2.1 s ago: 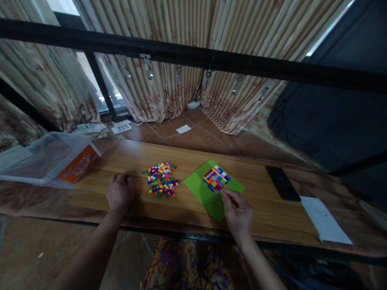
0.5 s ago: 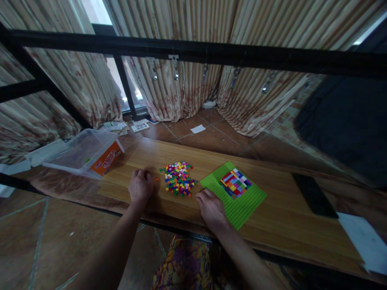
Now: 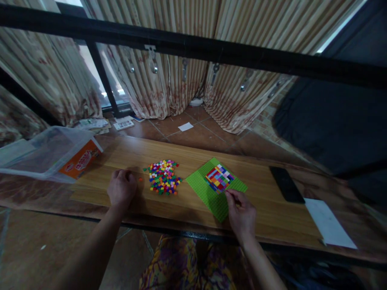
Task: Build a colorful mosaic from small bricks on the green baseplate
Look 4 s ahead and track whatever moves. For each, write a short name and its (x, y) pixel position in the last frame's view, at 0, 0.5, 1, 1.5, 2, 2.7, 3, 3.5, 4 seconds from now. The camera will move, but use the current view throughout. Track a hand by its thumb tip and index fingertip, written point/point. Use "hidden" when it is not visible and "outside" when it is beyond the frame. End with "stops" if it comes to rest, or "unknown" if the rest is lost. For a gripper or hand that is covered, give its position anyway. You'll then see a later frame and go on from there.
small red brick: (226, 192) (224, 189) (223, 190) (225, 188) (235, 194) (230, 191) (228, 190) (224, 189) (222, 187)
right hand: (228, 194)/(225, 193) (226, 190)/(224, 189) (225, 194)/(221, 190) (228, 193)/(223, 188) (237, 196)/(233, 194) (236, 201)/(232, 199) (235, 200)/(232, 199) (226, 190)/(224, 189) (223, 185)/(228, 190)

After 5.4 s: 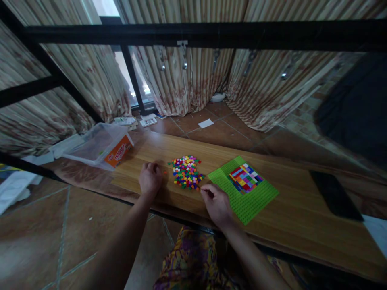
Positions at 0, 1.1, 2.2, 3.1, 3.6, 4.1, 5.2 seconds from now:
small pink brick: hidden (192, 168) (201, 183) (245, 191) (248, 192) (244, 190) hidden
right hand: (204, 190)/(200, 191) (194, 169)/(191, 170) (205, 185)/(200, 185) (250, 195)/(246, 191) (252, 197)/(248, 194) (249, 192)/(248, 191) (241, 188)/(254, 170)

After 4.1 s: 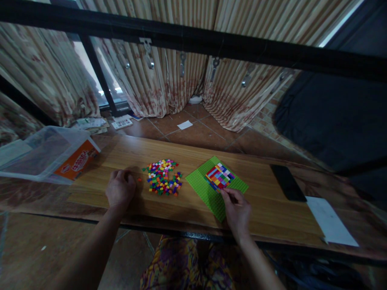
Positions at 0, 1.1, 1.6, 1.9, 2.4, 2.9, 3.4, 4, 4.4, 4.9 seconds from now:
green baseplate with brick mosaic: (217, 185) (217, 186) (218, 189) (208, 190) stops
small blue brick: hidden hidden hidden hidden (171, 182) (172, 182) (169, 197) (171, 196) (179, 195) (181, 198)
left hand: (131, 176)/(131, 173) (131, 176)/(132, 174) (130, 176)/(132, 174) (130, 176)/(132, 174) (130, 176)/(132, 174) (128, 175)/(129, 173) (166, 196)/(168, 197) (168, 191)/(170, 195) (170, 185)/(174, 185) (147, 185)/(151, 185)
right hand: (224, 191)/(223, 191) (216, 188)/(228, 170) (209, 187)/(227, 175) (204, 192)/(222, 177) (172, 186)/(166, 184) (171, 185)/(169, 184) (169, 201)/(166, 198) (173, 194)/(173, 192) (180, 193)/(180, 192) (180, 196)/(181, 194)

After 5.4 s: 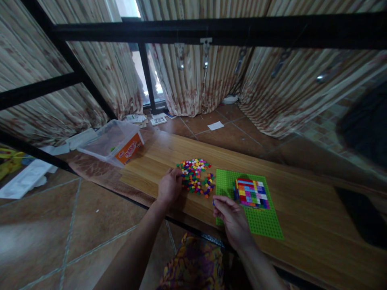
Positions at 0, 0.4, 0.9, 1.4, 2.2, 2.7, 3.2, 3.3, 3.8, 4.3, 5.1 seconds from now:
small blue brick: (214, 202) (221, 206) (258, 187) (240, 177) (241, 179) (240, 179) hidden hidden hidden hidden hidden
small blue brick: (182, 176) (182, 177) (185, 175) (221, 196) (218, 194) (219, 194) (240, 176) stops
left hand: (180, 177)/(183, 177) (180, 178)/(181, 177) (186, 177)/(185, 172) (218, 198)/(222, 192) (214, 197)/(219, 191) (216, 196)/(221, 191) (237, 182)/(243, 174) (237, 182)/(244, 173) (236, 180)/(238, 172) (240, 178)/(243, 177) (157, 169)/(154, 165)
right hand: (216, 201)/(213, 198) (224, 204)/(221, 201) (261, 189)/(257, 183) (243, 177)/(239, 177) (243, 179)/(239, 178) (244, 179)/(238, 178) (255, 178)/(250, 175) (252, 178)/(246, 175) (245, 179)/(242, 177) (245, 179)/(241, 178) (246, 203)/(249, 180)

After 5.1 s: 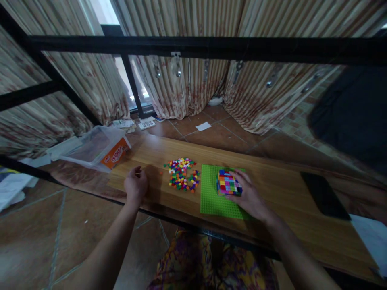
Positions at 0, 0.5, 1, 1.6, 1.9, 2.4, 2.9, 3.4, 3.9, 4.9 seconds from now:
small orange brick: hidden hidden (190, 183) (228, 178) (233, 169) (225, 166) (226, 165) (226, 165) (226, 169) (225, 169)
right hand: (227, 194)/(229, 172) (199, 194)/(196, 192) (190, 187)/(187, 187) (230, 180)/(225, 178) (236, 171)/(229, 167) (229, 169)/(220, 163) (227, 168)/(223, 161) (227, 166)/(223, 162) (226, 169)/(222, 171) (224, 169)/(222, 170)

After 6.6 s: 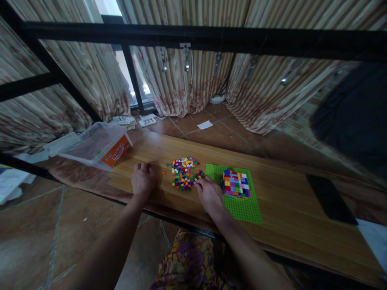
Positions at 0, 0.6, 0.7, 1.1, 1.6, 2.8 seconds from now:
small light-colored brick: (195, 184) (223, 185) (228, 182) (234, 175) (230, 173) (233, 169)
right hand: (197, 184)/(195, 186) (224, 186)/(222, 184) (231, 184)/(227, 182) (236, 174)/(233, 176) (232, 173)/(230, 173) (235, 169)/(231, 169)

